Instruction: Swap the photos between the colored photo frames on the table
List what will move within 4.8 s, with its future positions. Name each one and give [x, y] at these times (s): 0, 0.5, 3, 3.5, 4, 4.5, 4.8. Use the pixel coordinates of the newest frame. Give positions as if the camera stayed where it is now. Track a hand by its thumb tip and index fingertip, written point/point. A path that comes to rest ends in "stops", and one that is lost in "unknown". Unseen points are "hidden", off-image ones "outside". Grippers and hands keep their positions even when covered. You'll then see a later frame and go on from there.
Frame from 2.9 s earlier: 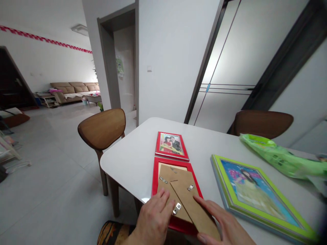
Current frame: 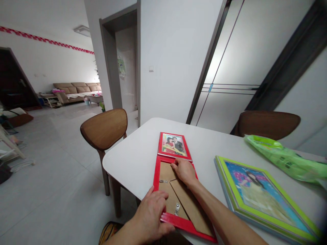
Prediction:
red photo frame: [180, 194] [179, 194] [264, 192] stops
red photo frame: [174, 146] [174, 146] [164, 162] [177, 182] [178, 185] stops
brown frame backing board: hidden hidden [180, 169] [179, 181] [179, 184] stops
left hand: [173, 234]/[168, 213] [178, 232]/[179, 212] [179, 172]/[168, 159] [165, 207]/[160, 184] [162, 190]/[161, 172] [159, 188]/[159, 172] [159, 188]/[159, 173]
right hand: [173, 163]/[174, 167] [205, 171]/[200, 168] [194, 179]/[192, 165] [185, 192]/[176, 178] [196, 183]/[189, 179] [182, 199]/[175, 196] [175, 197]/[169, 197]

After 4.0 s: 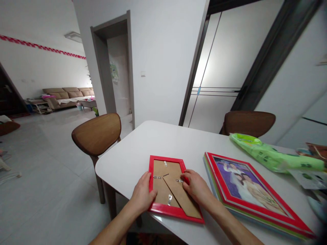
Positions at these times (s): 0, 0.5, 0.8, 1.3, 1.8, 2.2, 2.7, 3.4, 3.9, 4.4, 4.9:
brown frame backing board: [171, 184] [168, 184] [168, 184] [168, 184] [170, 185] [171, 185] [137, 178] [121, 182] stops
photo of couple in red dress and dark suit: [165, 146] [165, 146] [165, 146] [165, 146] [165, 146] [165, 146] [165, 146] [175, 182] [144, 174] [144, 181] [143, 173]
left hand: [154, 190]/[153, 173] [151, 189]/[151, 173] [151, 189]/[151, 174] [151, 190]/[151, 175] [153, 189]/[151, 174] [156, 189]/[153, 176] [126, 172]/[126, 175] [173, 205]/[169, 179] [133, 180]/[132, 166] [129, 192]/[130, 180] [142, 194]/[151, 174]
right hand: [185, 181]/[180, 178] [173, 197]/[166, 195] [166, 196]/[161, 196] [160, 169]/[160, 170] [168, 171]/[167, 164] [178, 189]/[173, 176] [185, 179]/[186, 171] [188, 178]/[191, 166] [188, 178]/[188, 170] [180, 177]/[180, 167] [151, 166]/[149, 163]

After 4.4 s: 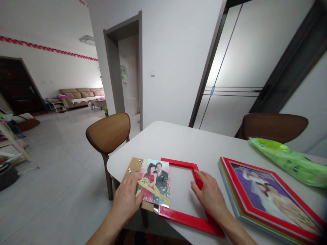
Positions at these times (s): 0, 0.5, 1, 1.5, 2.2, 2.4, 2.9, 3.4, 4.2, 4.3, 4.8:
brown frame backing board: [134, 170] [134, 170] [134, 170] [134, 170] [140, 180] [140, 177] [182, 188] [187, 186] [185, 187] [185, 187] [184, 184]
photo of couple in red dress and dark suit: [155, 182] [155, 174] [186, 185] [184, 187] [181, 189] [184, 190] [184, 190] hidden hidden hidden hidden
left hand: [140, 191]/[141, 179] [155, 195]/[164, 176] [167, 187]/[161, 172] [176, 219]/[173, 196] [127, 201]/[134, 180] [122, 190]/[129, 177] [169, 209]/[171, 190] [181, 216]/[177, 193] [182, 224]/[177, 202] [182, 225]/[177, 202] [179, 225]/[174, 210]
right hand: [194, 181]/[193, 171] [164, 168]/[162, 164] [196, 178]/[191, 167] [195, 175]/[188, 172] [173, 184]/[171, 176] [139, 202]/[142, 187] [197, 212]/[192, 195] [199, 212]/[194, 198] [198, 184]/[194, 186] [198, 185]/[195, 189] [186, 213]/[180, 214]

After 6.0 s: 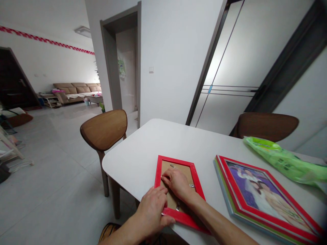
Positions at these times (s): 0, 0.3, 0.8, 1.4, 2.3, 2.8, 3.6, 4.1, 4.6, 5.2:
red photo frame: [179, 190] [180, 192] [181, 193] [226, 177] [275, 185] [185, 142] [195, 146] [195, 146] [178, 146] [195, 178]
photo of couple in red dress and dark suit: hidden hidden hidden [230, 174] [269, 182] [183, 141] [182, 141] [181, 142] [178, 144] [194, 176]
lime green photo frame: [263, 226] [263, 226] [263, 226] [263, 226] [249, 209] [176, 159] [178, 162] stops
left hand: [173, 225]/[169, 207] [174, 225]/[170, 204] [172, 233]/[172, 212] [236, 194]/[205, 163] [253, 200]/[241, 188] unknown
right hand: [164, 176]/[164, 180] [174, 163]/[175, 166] [190, 164]/[187, 165] [243, 186]/[225, 177] [304, 206]/[282, 196] [196, 148]/[194, 149] [206, 142]/[225, 112] [200, 129]/[196, 154] [177, 160]/[172, 152] [191, 178]/[191, 161]

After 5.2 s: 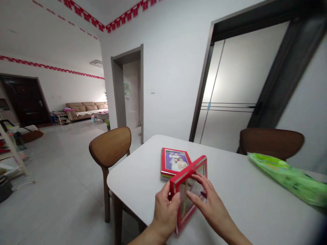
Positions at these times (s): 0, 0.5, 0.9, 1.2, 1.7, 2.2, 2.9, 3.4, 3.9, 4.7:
red photo frame: [190, 191] [185, 227] [184, 224] [184, 223] [185, 222] [185, 223] [187, 223] [188, 224] [190, 224] [194, 222]
brown frame backing board: hidden [185, 223] [183, 218] [183, 220] [183, 219] [184, 220] [185, 218] [174, 205] [142, 197] [141, 195]
photo of couple in red dress and dark suit: [192, 191] hidden hidden hidden hidden hidden hidden hidden [190, 221] [178, 199]
left hand: [181, 194]/[183, 182] outside outside/[198, 236] [165, 218]/[164, 195] [163, 216]/[164, 197] [163, 216]/[165, 195] [164, 213]/[165, 194] [164, 196]/[165, 196] [134, 189]/[132, 181] [181, 226]/[186, 203]
right hand: [190, 193]/[190, 177] [207, 222]/[204, 203] [207, 224]/[199, 211] [203, 216]/[196, 210] [168, 202]/[168, 207] [180, 194]/[176, 190] [184, 228]/[181, 213] [182, 208]/[179, 197] [209, 211]/[209, 196] [204, 203]/[206, 190]

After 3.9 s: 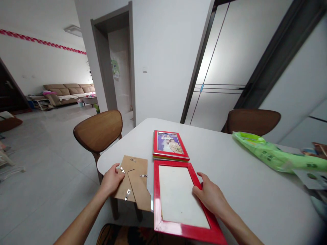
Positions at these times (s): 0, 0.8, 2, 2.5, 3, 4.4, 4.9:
photo of couple in red dress and dark suit: [179, 195] [169, 178] [153, 187] [177, 184] [185, 197] [183, 199] [184, 200]
left hand: [125, 173]/[123, 165] [172, 205]/[178, 183] [146, 212]/[158, 190] [160, 186]/[155, 171] [174, 227]/[171, 199] [169, 235]/[170, 203] [122, 191]/[130, 179]
right hand: [197, 186]/[197, 173] [193, 180]/[195, 167] [166, 175]/[169, 164] [187, 177]/[184, 167] [192, 183]/[186, 175] [193, 187]/[194, 182] [139, 198]/[139, 178]

